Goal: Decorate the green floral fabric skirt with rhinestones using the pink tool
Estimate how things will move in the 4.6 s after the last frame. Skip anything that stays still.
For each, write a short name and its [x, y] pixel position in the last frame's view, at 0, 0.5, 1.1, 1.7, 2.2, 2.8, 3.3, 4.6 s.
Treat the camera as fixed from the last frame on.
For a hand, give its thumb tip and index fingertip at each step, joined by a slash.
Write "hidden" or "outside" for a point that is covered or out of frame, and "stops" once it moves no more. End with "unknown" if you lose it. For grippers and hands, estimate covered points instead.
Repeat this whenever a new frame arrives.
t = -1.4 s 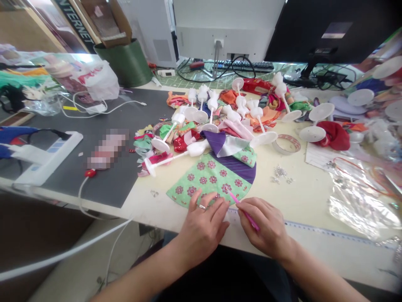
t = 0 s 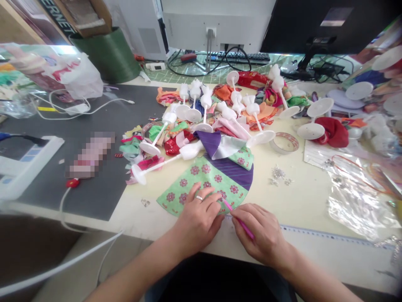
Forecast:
pink rhinestone picker pen: [239, 220] [241, 222] [253, 222] [327, 191] [327, 173] [322, 175] [305, 186] [266, 221]
left hand: [222, 212]/[220, 212] [214, 206]/[228, 195] [214, 205]/[228, 191] [212, 207]/[224, 198] [212, 209]/[221, 204] [212, 211]/[220, 206] [216, 212]/[224, 211] [221, 217]/[224, 219]
right hand: [235, 219]/[230, 216] [238, 222]/[232, 220] [248, 219]/[243, 217] [321, 188]/[319, 193] [320, 171]/[318, 173] [317, 172]/[314, 175] [311, 180]/[308, 188] [271, 220]/[267, 223]

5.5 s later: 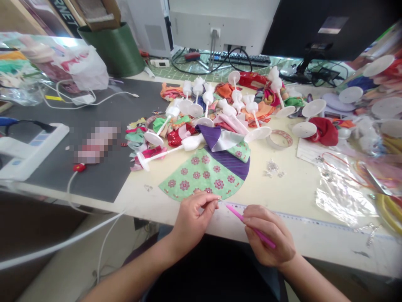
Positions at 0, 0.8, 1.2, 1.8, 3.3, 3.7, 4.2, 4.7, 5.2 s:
pink rhinestone picker pen: [250, 226] [243, 217] [241, 218] [240, 217] [329, 196] [347, 180] [335, 182] [336, 184] [255, 192]
left hand: [217, 199]/[223, 200] [219, 216]/[220, 215] [219, 215]/[220, 211] [220, 215]/[222, 209] [216, 212]/[221, 199] [208, 210]/[214, 198] [204, 207]/[211, 196] [205, 208]/[212, 199] [218, 217]/[224, 212]
right hand: [249, 226]/[243, 222] [241, 218]/[237, 215] [239, 217]/[234, 215] [239, 217]/[233, 215] [320, 194]/[319, 193] [341, 177]/[336, 176] [331, 178]/[327, 179] [330, 179]/[329, 181] [253, 189]/[254, 194]

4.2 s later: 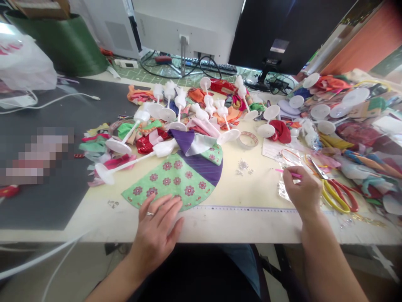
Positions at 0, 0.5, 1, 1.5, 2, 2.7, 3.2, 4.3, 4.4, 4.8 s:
pink rhinestone picker pen: [290, 174] [290, 176] [227, 192] [220, 193] [221, 196] [225, 199] [226, 198] [221, 199] stops
left hand: [179, 216]/[184, 203] [180, 217]/[185, 206] [194, 224]/[199, 217] [197, 221]/[201, 212] [195, 207]/[198, 204] [193, 205]/[197, 205] [194, 208]/[198, 207] [199, 217]/[199, 215] stops
right hand: [287, 171]/[285, 172] [285, 172]/[285, 174] [225, 189]/[226, 195] [219, 190]/[220, 194] [222, 190]/[223, 196] [226, 195]/[226, 200] [225, 195]/[226, 199] [220, 198]/[220, 202] stops

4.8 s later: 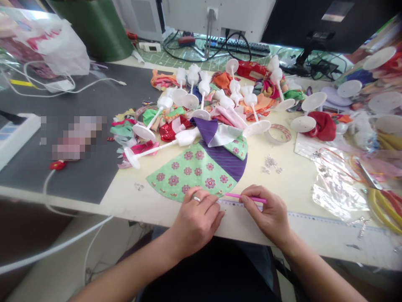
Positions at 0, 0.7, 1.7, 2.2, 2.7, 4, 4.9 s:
pink rhinestone picker pen: [246, 198] [243, 201] [259, 212] [313, 184] [309, 183] [233, 165] [226, 168]
left hand: [222, 210]/[221, 209] [223, 209]/[224, 193] [222, 211]/[227, 195] [221, 210]/[227, 201] [221, 210]/[227, 201] [212, 185]/[213, 178] [201, 169]/[209, 168]
right hand: [243, 196]/[243, 200] [242, 200]/[241, 203] [254, 209]/[254, 211] [306, 183]/[308, 186] [306, 180]/[305, 185] [232, 163]/[232, 169] [225, 168]/[224, 171]

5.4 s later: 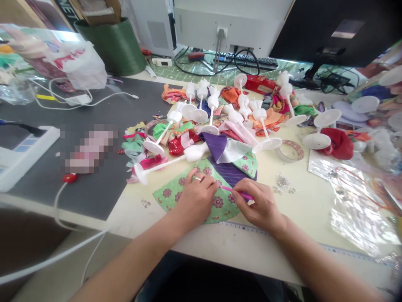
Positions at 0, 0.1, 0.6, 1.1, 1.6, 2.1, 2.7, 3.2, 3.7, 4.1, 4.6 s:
pink rhinestone picker pen: [237, 192] [239, 195] [290, 180] [330, 180] [323, 174] [319, 175] [318, 176] [304, 177] stops
right hand: [235, 192]/[235, 197] [237, 194]/[237, 198] [282, 179]/[286, 180] [326, 173]/[327, 181] [316, 170]/[317, 175] [315, 170]/[315, 176] [315, 172]/[315, 177] [300, 173]/[300, 178] stops

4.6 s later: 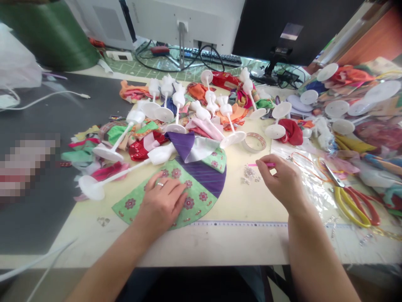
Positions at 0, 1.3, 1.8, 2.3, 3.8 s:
pink rhinestone picker pen: [263, 165] [223, 197] [223, 198] [223, 199] [261, 167]
left hand: [185, 191]/[187, 189] [197, 215]/[200, 214] [198, 216]/[201, 214] [199, 217]/[204, 211] [199, 215]/[201, 205]
right hand: [259, 162]/[261, 166] [220, 198]/[219, 201] [220, 198]/[219, 201] [220, 200]/[220, 202] [257, 164]/[259, 168]

